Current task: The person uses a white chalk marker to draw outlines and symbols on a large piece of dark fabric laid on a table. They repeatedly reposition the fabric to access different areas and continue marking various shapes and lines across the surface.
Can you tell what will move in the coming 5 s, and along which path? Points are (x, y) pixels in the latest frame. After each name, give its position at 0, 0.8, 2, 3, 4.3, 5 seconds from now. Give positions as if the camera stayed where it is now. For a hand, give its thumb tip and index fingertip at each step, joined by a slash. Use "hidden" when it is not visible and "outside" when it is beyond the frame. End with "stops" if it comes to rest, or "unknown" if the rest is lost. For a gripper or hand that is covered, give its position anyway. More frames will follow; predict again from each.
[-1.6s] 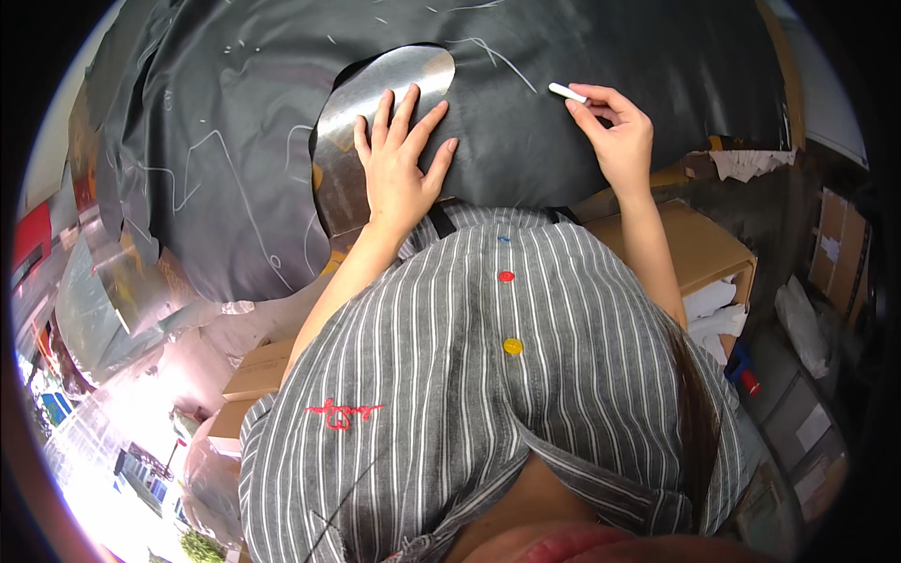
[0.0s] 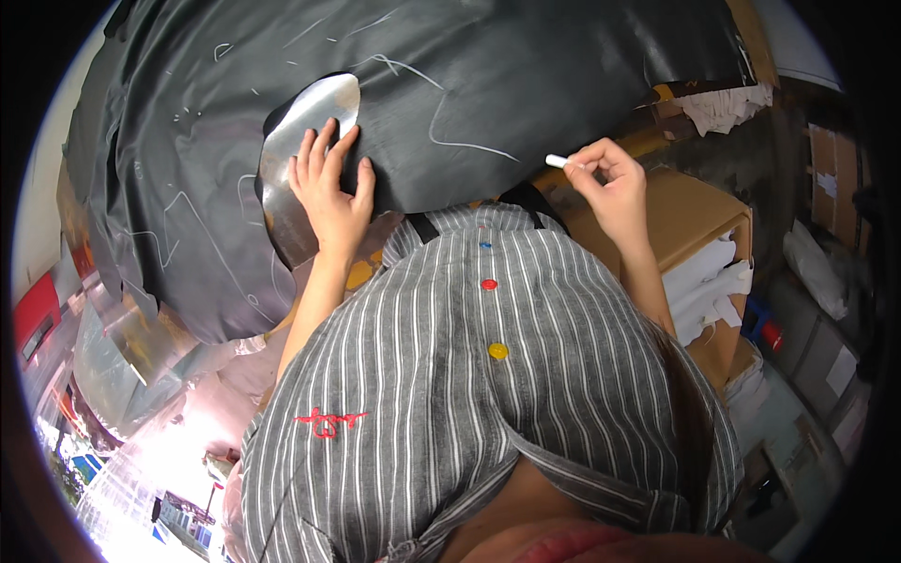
white chalk stick: (560, 162) (546, 31) (608, 90) (535, 67) (703, 14) outside
large black leather sheet: (345, 39) (345, 39) (345, 39) (345, 39) outside (405, 19)
left hand: (364, 162)/(355, 131) (319, 143)/(277, 138) (326, 135)/(285, 135) (335, 126)/(288, 128) (407, 190)/(379, 225) (386, 178)/(380, 227)
right hand: (567, 164)/(572, 165) (547, 35)/(553, 34) (615, 94)/(617, 89) (540, 73)/(545, 69) (707, 19)/(706, 18) (691, 0)/outside

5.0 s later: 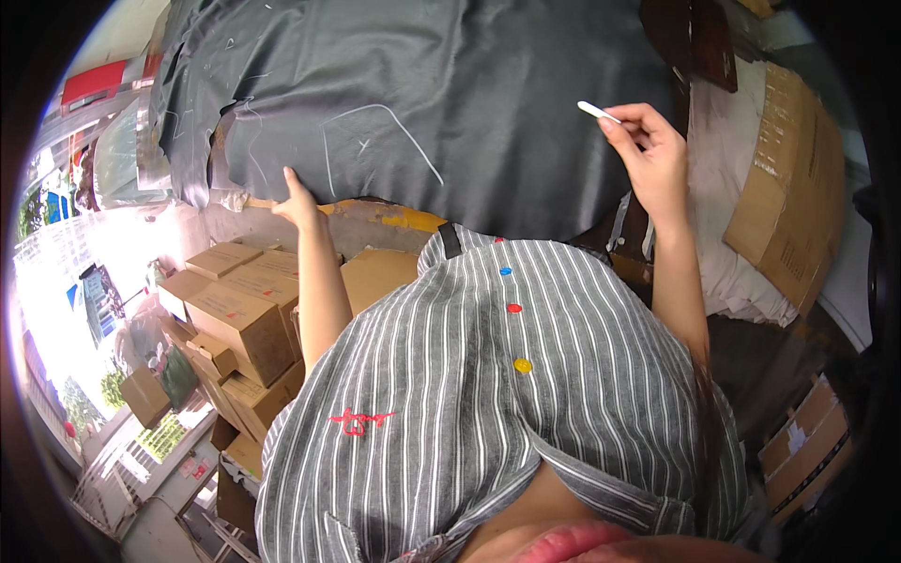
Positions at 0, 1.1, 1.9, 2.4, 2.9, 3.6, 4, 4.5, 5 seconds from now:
white chalk stick: (598, 113) (524, 111) (527, 96) (446, 12) (399, 22) (532, 8) (574, 39) (528, 98) (585, 178)
large black leather sheet: (380, 56) (377, 57) (351, 50) (347, 44) (355, 60) (363, 61) (371, 67) (390, 107) (409, 121)
left hand: (283, 169)/(280, 194) (401, 192)/(400, 181) (403, 195)/(405, 187) (414, 204)/(409, 201) (428, 208)/(428, 208) (423, 211)/(424, 222) (419, 204)/(417, 197) (476, 227)/(500, 243) (509, 216)/(530, 237)
right hand: (604, 120)/(606, 113) (525, 117)/(537, 116) (530, 101)/(542, 99) (453, 10)/(461, 13) (398, 20)/(408, 17) (540, 10)/(543, 12) (580, 45)/(580, 39) (537, 101)/(542, 101) (594, 182)/(595, 176)

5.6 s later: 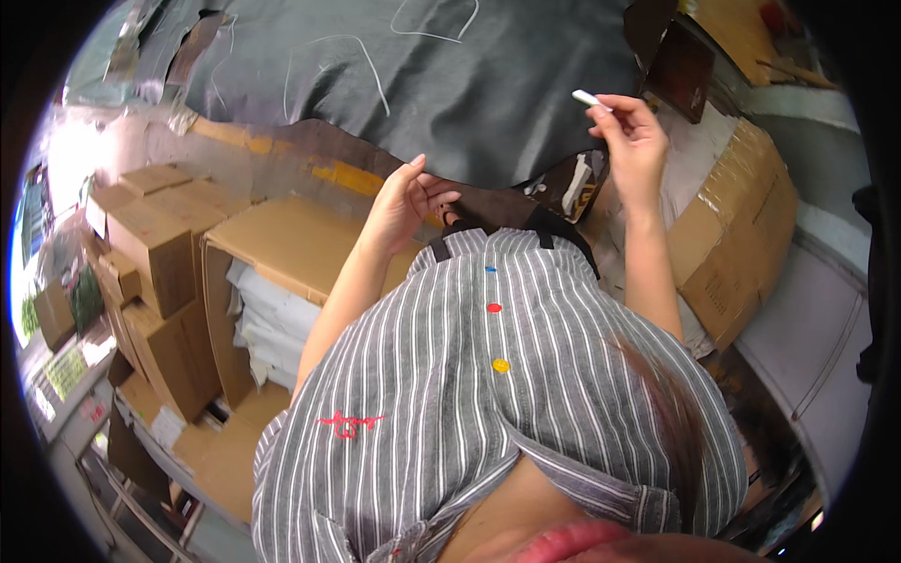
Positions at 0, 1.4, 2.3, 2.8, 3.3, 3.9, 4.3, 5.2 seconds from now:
white chalk stick: (590, 100) (464, 37) (598, 75) (588, 62) (585, 40) outside outside (389, 44)
large black leather sheet: (387, 42) (554, 1) (525, 34) (522, 25) outside outside outside outside
left hand: (417, 157)/(451, 159) (484, 174)/(506, 182) (464, 233)/(469, 245) (461, 232)/(462, 245) (461, 232)/(466, 244) (416, 290)/(417, 302) (411, 295)/(414, 305) (412, 305)/(418, 315)
right hand: (595, 108)/(596, 98) (469, 39)/(474, 32) (610, 74)/(607, 71) (596, 62)/(602, 61) (592, 40)/(598, 39) outside outside (391, 48)/(392, 42)

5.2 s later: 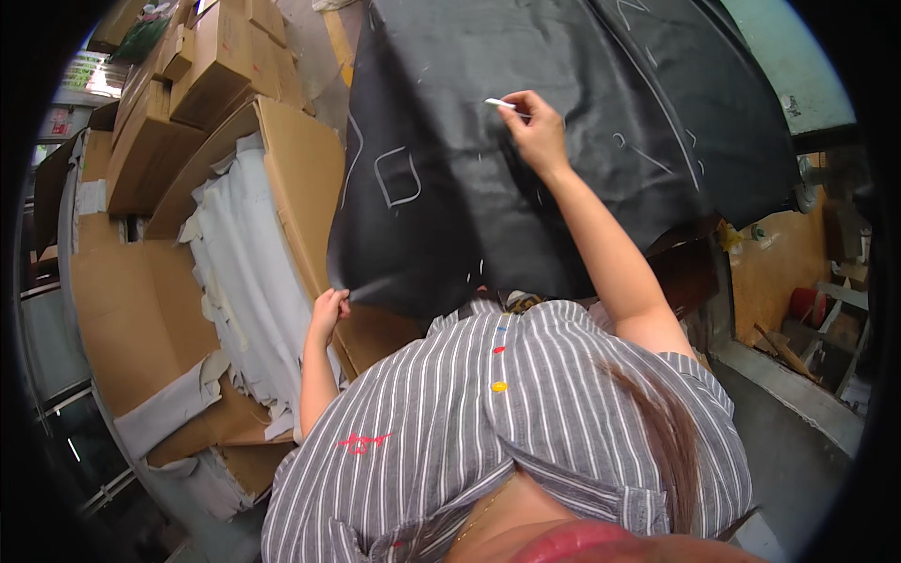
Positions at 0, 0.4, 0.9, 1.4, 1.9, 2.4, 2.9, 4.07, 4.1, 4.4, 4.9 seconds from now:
white chalk stick: (501, 104) (549, 86) (602, 60) (589, 66) (576, 59) outside hidden (509, 19) (505, 18) (550, 13) (509, 59)
large black leather sheet: (549, 77) (540, 69) (549, 38) stops
left hand: (346, 289)/(344, 300) (310, 309)/(313, 316) (373, 171)/(373, 158) (515, 116)/(484, 53) (477, 97)/(462, 57) (456, 79)/(453, 66) (478, 87)/(454, 59) (461, 81)/(453, 59) stops
right hand: (499, 109)/(504, 105) (551, 87)/(552, 88) (602, 64)/(605, 61) (602, 68)/(584, 68) (582, 60)/(578, 66) outside outside (516, 19)/(521, 18) (508, 18)/(513, 17) (549, 13)/(558, 15) (511, 61)/(518, 61)

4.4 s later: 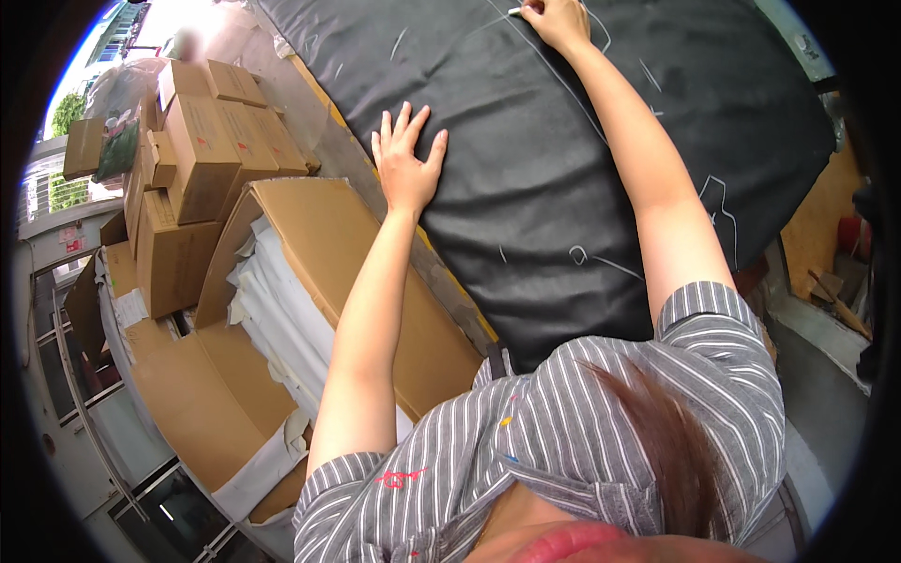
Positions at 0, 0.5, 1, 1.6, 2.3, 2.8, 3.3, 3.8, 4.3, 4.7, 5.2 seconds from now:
white chalk stick: (515, 11) (486, 96) (570, 192) (642, 262) (483, 115) (464, 83) (410, 2) outside (498, 30) (393, 25) (408, 7)
left hand: (446, 134)/(426, 110) (441, 134)/(422, 109) (431, 127)/(416, 103) (437, 123)/(419, 100) (367, 160)/(379, 145) (293, 44)/(300, 40) (311, 20)/(314, 2) (310, 19)/(313, 1) (315, 21)/(317, 1) (318, 22)/(318, 3) outside
right hand: (514, 12)/(526, 11) (490, 99)/(498, 94) (570, 197)/(577, 195) (650, 269)/(650, 265) (493, 117)/(495, 119) (465, 88)/(471, 90) (408, 7)/(413, 10) outside/(412, 3) (494, 31)/(498, 38) (389, 30)/(396, 29) (401, 11)/(408, 13)

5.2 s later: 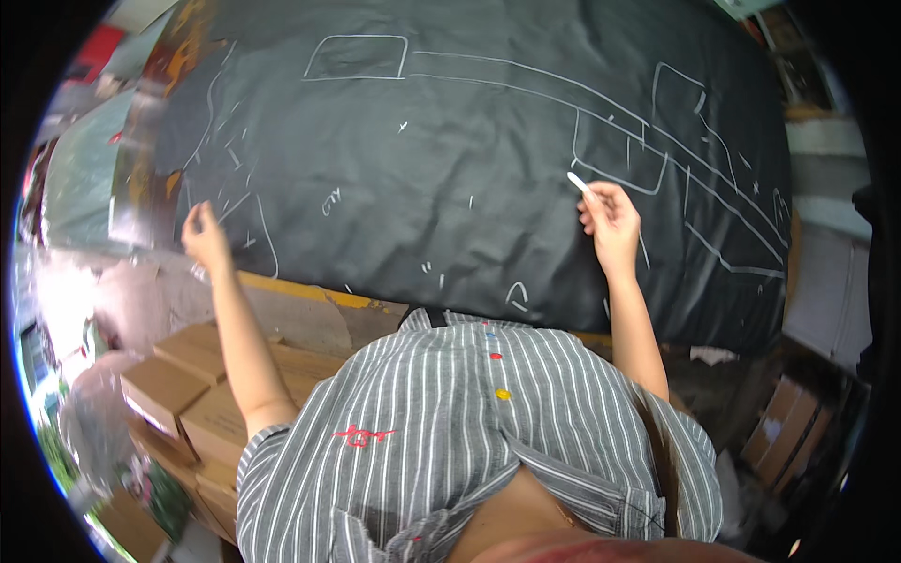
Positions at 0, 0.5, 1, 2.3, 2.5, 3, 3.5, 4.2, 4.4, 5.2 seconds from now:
white chalk stick: (580, 184) (480, 82) (447, 155) (267, 118) (268, 105) (275, 110) (398, 83) (227, 95) (204, 101) (167, 94)
large black leather sheet: (521, 113) (527, 103) (358, 127) stops
left hand: (204, 202)/(197, 206) (192, 174)/(188, 190) (162, 267)/(168, 276) (166, 108)/(159, 100) (162, 111)/(156, 101) (155, 113)/(151, 105) (153, 114)/(148, 107) (168, 93)/(166, 83) (177, 90)/(173, 80) (162, 99)/(159, 88)
right hand: (584, 195)/(583, 192) (490, 88)/(490, 93) (456, 162)/(453, 162) (267, 123)/(274, 119) (268, 111)/(277, 108) (274, 118)/(280, 117) (401, 85)/(410, 86) (228, 96)/(235, 93) (205, 101)/(211, 97) (168, 97)/(171, 93)

